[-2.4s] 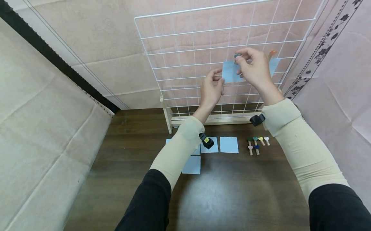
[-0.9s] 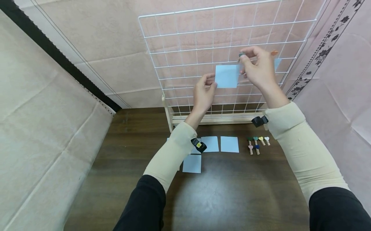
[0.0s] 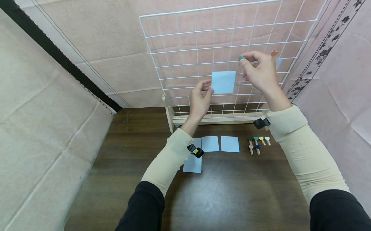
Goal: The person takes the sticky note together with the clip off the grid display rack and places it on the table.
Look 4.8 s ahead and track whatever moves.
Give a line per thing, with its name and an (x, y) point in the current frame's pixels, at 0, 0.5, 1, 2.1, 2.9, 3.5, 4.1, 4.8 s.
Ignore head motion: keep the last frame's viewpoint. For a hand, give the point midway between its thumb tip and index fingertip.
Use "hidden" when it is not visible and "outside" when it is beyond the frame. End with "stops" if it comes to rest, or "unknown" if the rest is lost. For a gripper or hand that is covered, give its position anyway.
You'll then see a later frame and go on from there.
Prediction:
light blue sticky note: (223, 82) (221, 86) (219, 91) (217, 107) (215, 117) (213, 122) (213, 126) (210, 131)
teal heart wooden clip: (241, 59) (240, 64) (242, 70) (247, 86) (251, 95) (253, 100) (257, 108) (262, 117)
left hand: (211, 85) (209, 89) (208, 93) (207, 109) (204, 119) (203, 124) (203, 127) (200, 133)
right hand: (240, 58) (240, 62) (241, 69) (245, 82) (250, 90) (252, 96) (256, 105) (261, 114)

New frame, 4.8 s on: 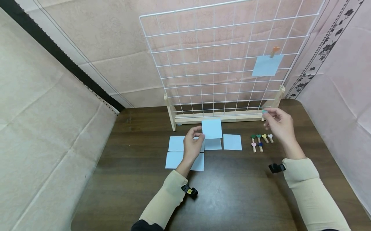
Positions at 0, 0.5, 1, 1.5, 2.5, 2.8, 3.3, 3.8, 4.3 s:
light blue sticky note: (212, 129) (212, 133) (213, 139) (214, 144) (214, 151) (214, 154) (215, 157) stops
teal heart wooden clip: (264, 115) (267, 121) (270, 128) (270, 130) (269, 139) (268, 141) (267, 142) (266, 144) (267, 146)
left hand: (202, 131) (202, 135) (203, 141) (205, 146) (206, 153) (206, 155) (207, 158) stops
right hand: (263, 112) (267, 119) (270, 125) (270, 127) (267, 135) (266, 137) (265, 138) (265, 141) (266, 143)

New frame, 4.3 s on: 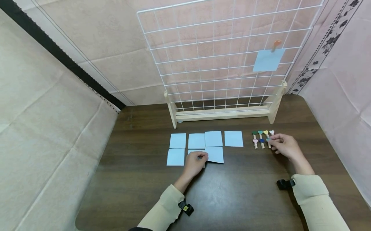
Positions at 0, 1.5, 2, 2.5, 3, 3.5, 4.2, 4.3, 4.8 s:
left hand: (207, 156) (210, 158) (206, 156) (207, 152) (216, 139) (221, 130) (227, 115) (228, 113) (231, 105)
right hand: (268, 140) (268, 140) (269, 139) (268, 135) (269, 123) (270, 113) (269, 94) (270, 92) (269, 78)

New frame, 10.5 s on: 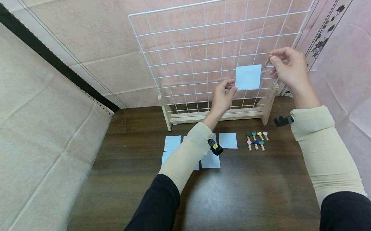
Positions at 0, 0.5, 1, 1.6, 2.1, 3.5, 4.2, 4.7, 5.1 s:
light blue sticky note: (248, 77) (245, 81) (246, 83) (243, 90) (241, 92) (236, 99) (235, 104) (235, 108) (235, 113)
orange heart wooden clip: (269, 58) (268, 65) (269, 68) (271, 76) (270, 81) (269, 93) (269, 99) (269, 102) (270, 108)
left hand: (235, 84) (233, 87) (233, 90) (230, 96) (229, 99) (225, 105) (224, 112) (224, 115) (224, 120)
right hand: (269, 56) (268, 61) (269, 64) (270, 73) (270, 79) (270, 90) (269, 96) (269, 100) (271, 104)

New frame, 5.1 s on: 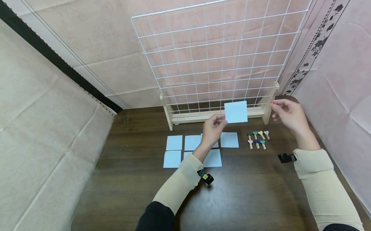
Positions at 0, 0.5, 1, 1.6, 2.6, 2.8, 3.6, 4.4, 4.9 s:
light blue sticky note: (236, 112) (235, 117) (235, 122) (235, 129) (235, 141) (235, 143) (236, 152) (235, 156) (234, 155)
orange heart wooden clip: (271, 107) (270, 113) (269, 118) (269, 124) (268, 134) (269, 135) (272, 138) (269, 141) (270, 144)
left hand: (225, 119) (225, 124) (225, 129) (225, 135) (226, 147) (226, 149) (226, 154) (226, 161) (227, 161)
right hand: (271, 103) (270, 109) (269, 114) (268, 120) (267, 129) (267, 131) (269, 133) (268, 137) (268, 139)

